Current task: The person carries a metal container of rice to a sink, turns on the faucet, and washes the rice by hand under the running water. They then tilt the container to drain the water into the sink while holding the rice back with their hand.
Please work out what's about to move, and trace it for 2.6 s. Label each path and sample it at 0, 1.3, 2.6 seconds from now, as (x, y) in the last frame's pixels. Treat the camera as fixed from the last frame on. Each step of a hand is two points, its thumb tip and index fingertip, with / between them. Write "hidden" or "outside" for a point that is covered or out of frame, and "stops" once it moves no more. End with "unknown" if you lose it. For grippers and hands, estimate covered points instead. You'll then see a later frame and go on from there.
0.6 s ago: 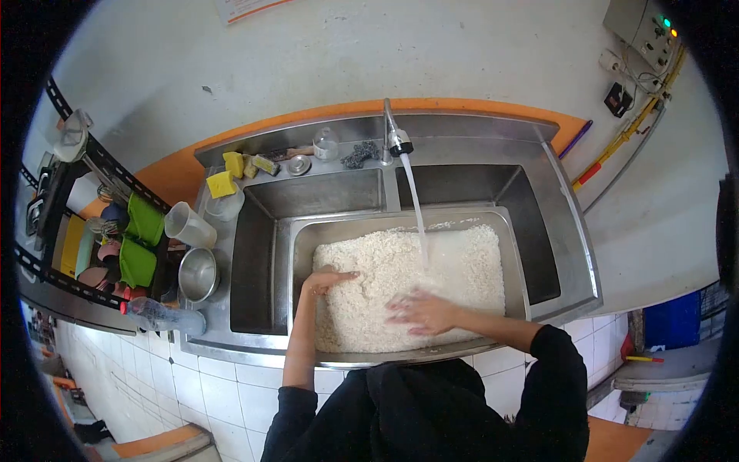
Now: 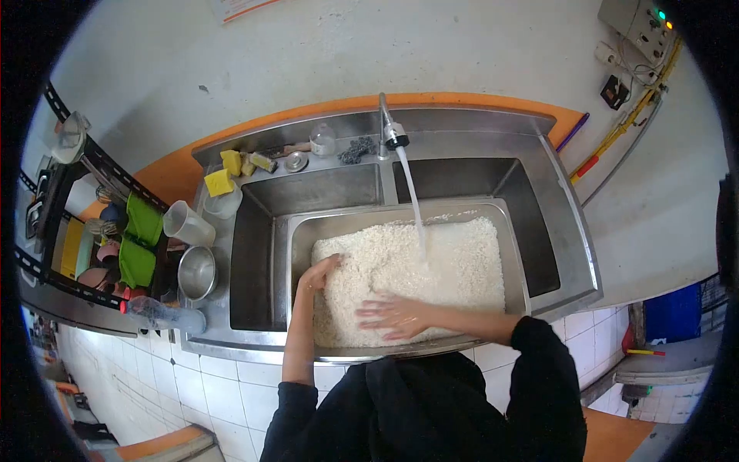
left hand: (341, 255)/(344, 259) (353, 275)/(333, 275) (356, 268)/(338, 268)
right hand: (380, 334)/(359, 313) (393, 299)/(387, 269) (391, 329)/(373, 301)

